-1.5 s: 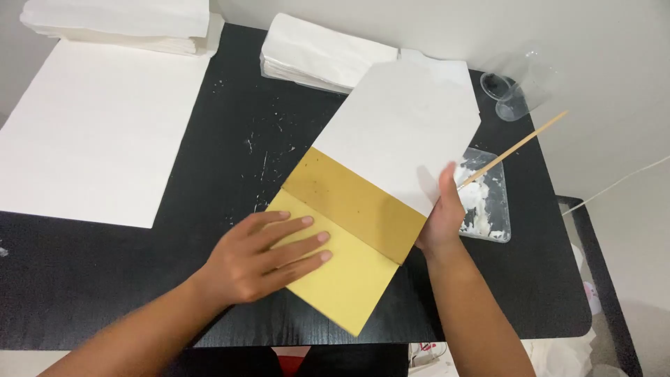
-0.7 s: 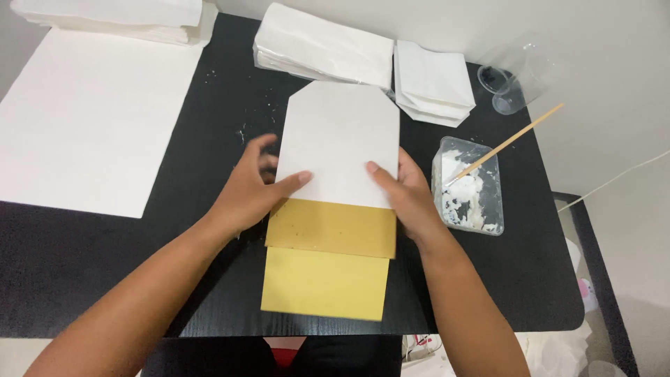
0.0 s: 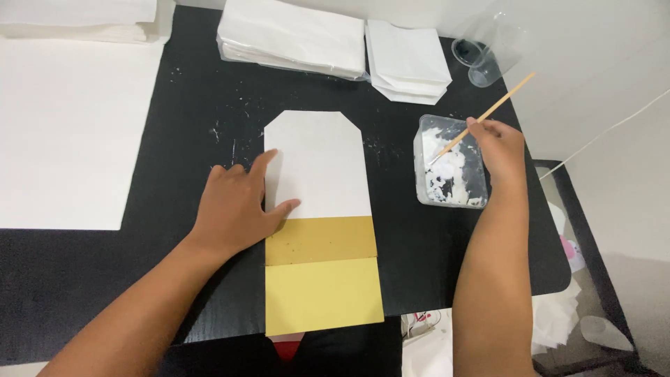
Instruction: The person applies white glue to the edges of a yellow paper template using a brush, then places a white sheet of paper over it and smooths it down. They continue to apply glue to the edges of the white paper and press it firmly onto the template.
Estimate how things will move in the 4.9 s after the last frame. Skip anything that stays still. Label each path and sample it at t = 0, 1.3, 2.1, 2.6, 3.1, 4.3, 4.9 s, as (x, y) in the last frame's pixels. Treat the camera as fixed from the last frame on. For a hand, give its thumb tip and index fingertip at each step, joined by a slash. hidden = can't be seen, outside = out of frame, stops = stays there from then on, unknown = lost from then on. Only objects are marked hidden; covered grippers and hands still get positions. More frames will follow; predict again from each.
wooden glue brush: (481, 119) (483, 272) (419, 269) (420, 268) (411, 268) (422, 264) (424, 264)
left hand: (290, 204)/(270, 156) (328, 228)/(330, 181) (335, 220)/(339, 191) (329, 216)/(336, 200) (325, 221)/(330, 197) (320, 203)/(323, 214) (319, 210)/(324, 220)
right hand: (465, 120)/(475, 123) (481, 272)/(472, 249) (422, 276)/(402, 243) (400, 265)/(394, 240) (394, 257)/(377, 243) (396, 250)/(380, 244) (401, 251)/(381, 243)

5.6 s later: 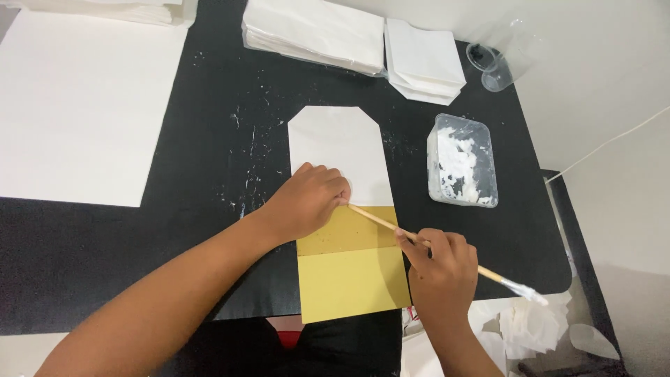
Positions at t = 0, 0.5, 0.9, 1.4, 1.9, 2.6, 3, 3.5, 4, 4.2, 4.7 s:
yellow cardboard template: (348, 232) (347, 230) (348, 230) (349, 230) (350, 229) (358, 241) (364, 244) (364, 244) (370, 240) stops
wooden glue brush: (446, 253) (445, 252) (433, 257) (426, 262) (422, 264) (421, 251) (420, 247) (418, 238) (415, 227) (416, 229) (409, 231)
left hand: (336, 192)/(338, 206) (337, 191)/(339, 205) (336, 191)/(339, 204) (344, 200)/(340, 202) (329, 194)/(332, 205) (338, 205)/(343, 219) (341, 208)/(345, 222) (337, 206)/(344, 224) (358, 218)/(364, 212) (369, 218)/(361, 201) (347, 210)/(355, 217)
right hand: (419, 238)/(398, 233) (433, 242)/(398, 226) (420, 250)/(397, 224) (411, 258)/(403, 231) (402, 245)/(398, 228) (408, 242)/(406, 230) (414, 247)/(411, 238) (415, 242)/(417, 233) (414, 228)/(418, 223) (418, 237)/(418, 235) (413, 243)/(415, 240)

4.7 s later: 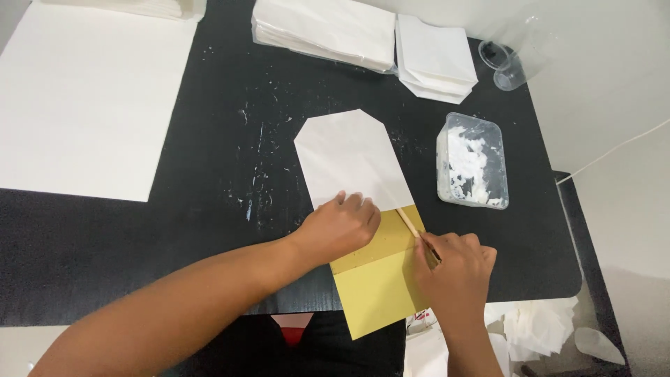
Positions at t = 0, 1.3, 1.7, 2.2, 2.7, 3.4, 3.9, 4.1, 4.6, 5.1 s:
yellow cardboard template: (378, 241) (373, 242) (374, 242) (374, 242) (380, 242) (380, 249) (383, 250) (385, 250) (389, 247) (410, 246)
folded white paper bag: (350, 167) (347, 174) (347, 175) (349, 175) (351, 174) (357, 179) (355, 180) (355, 180) (357, 178) (374, 174)
wooden glue brush: (415, 230) (414, 220) (413, 220) (413, 220) (415, 217) (417, 220) (480, 247) (569, 219) (633, 116) (589, 119)
left hand: (352, 208)/(360, 215) (336, 154)/(325, 118) (336, 159)/(324, 119) (333, 160)/(323, 121) (332, 157)/(324, 123) (349, 192)/(335, 131) (345, 198)/(333, 128) (350, 201)/(345, 130) (366, 343)/(409, 294) (405, 313)/(422, 306)
right hand: (418, 242)/(421, 240) (418, 231)/(420, 225) (418, 229)/(419, 225) (412, 223)/(418, 219) (417, 220)/(418, 216) (415, 220)/(417, 215) (517, 280)/(493, 249) (586, 246)/(583, 237) (582, 130)/(595, 130) (593, 114)/(607, 106)

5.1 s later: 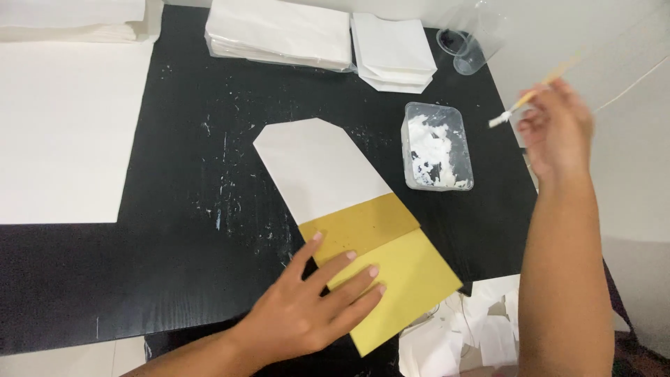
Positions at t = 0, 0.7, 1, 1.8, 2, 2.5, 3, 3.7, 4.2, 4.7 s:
yellow cardboard template: (361, 236) (159, 103) (154, 126) (184, 190) (186, 195) (186, 196) (188, 199) (208, 236) (271, 241) (295, 242)
folded white paper bag: (319, 171) (274, 112) (288, 132) (295, 175) (291, 174) (289, 177) (287, 182) (290, 189) (316, 173) (301, 165)
wooden glue brush: (534, 93) (573, 71) (502, 81) (459, 111) (458, 113) (513, 73) (537, 84) (469, 103) (475, 91) (465, 93)
left hand: (362, 301)/(376, 293) (9, 220)/(26, 194) (69, 201)/(45, 169) (129, 251)/(120, 224) (137, 256)/(116, 230) (140, 257)/(121, 228) (141, 260)/(120, 229) (188, 297)/(162, 270) (287, 308)/(259, 279) (273, 371)/(290, 351)
right hand: (535, 88)/(550, 79) (598, 52)/(574, 52) (507, 67)/(489, 78) (457, 89)/(454, 102) (457, 90)/(459, 106) (524, 51)/(509, 79) (525, 75)/(522, 71) (467, 109)/(457, 106) (444, 113)/(449, 103) (311, 217)/(307, 182)

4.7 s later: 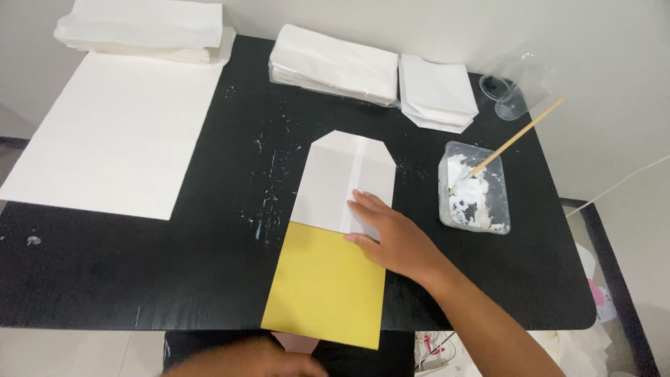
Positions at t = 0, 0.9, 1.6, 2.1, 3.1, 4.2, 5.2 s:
yellow cardboard template: (331, 260) (330, 263) (335, 285) (298, 203) (257, 161) (312, 220) (323, 225)
folded white paper bag: (345, 186) (334, 188) (345, 197) (372, 139) (402, 118) (453, 73) (428, 82)
left hand: outside/(319, 366) (310, 152)/(310, 144) (330, 144)/(311, 118) (272, 177)/(280, 160) (172, 156)/(192, 111) (281, 255)/(276, 208) (284, 254)/(278, 218)
right hand: (349, 237)/(348, 204) (359, 159)/(370, 150) (371, 140)/(378, 134) (453, 113)/(453, 112) (466, 120)/(464, 124) (458, 73)/(468, 76) (439, 79)/(451, 80)

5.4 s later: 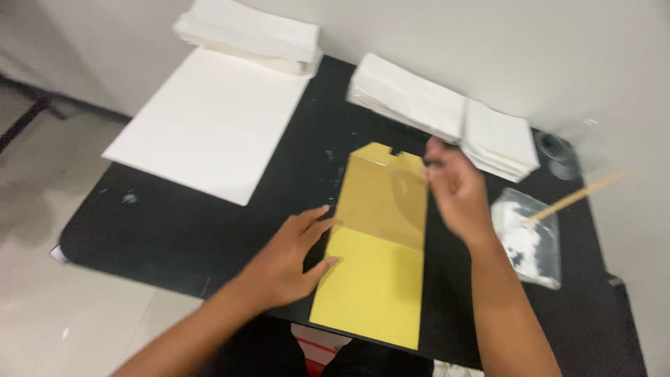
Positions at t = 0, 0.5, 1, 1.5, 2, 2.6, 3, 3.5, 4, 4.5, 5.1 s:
large white paper sheet: (215, 121) (213, 119) (212, 111) (211, 116) (209, 110) (212, 117) (209, 118) (209, 107) (205, 105) (201, 110) (202, 114)
left hand: (331, 261)/(331, 221) (215, 194)/(219, 177) (217, 184)/(244, 186) (230, 186)/(233, 153) (220, 186)/(237, 182) (212, 186)/(225, 168) (223, 196)/(226, 175) (204, 166)/(222, 161) (211, 148)/(218, 142) (219, 164)/(222, 159) (213, 145)/(209, 140)
right hand: (431, 169)/(432, 155) (397, 202)/(389, 190) (397, 200)/(391, 193) (395, 201)/(388, 194) (395, 201)/(388, 195) stops

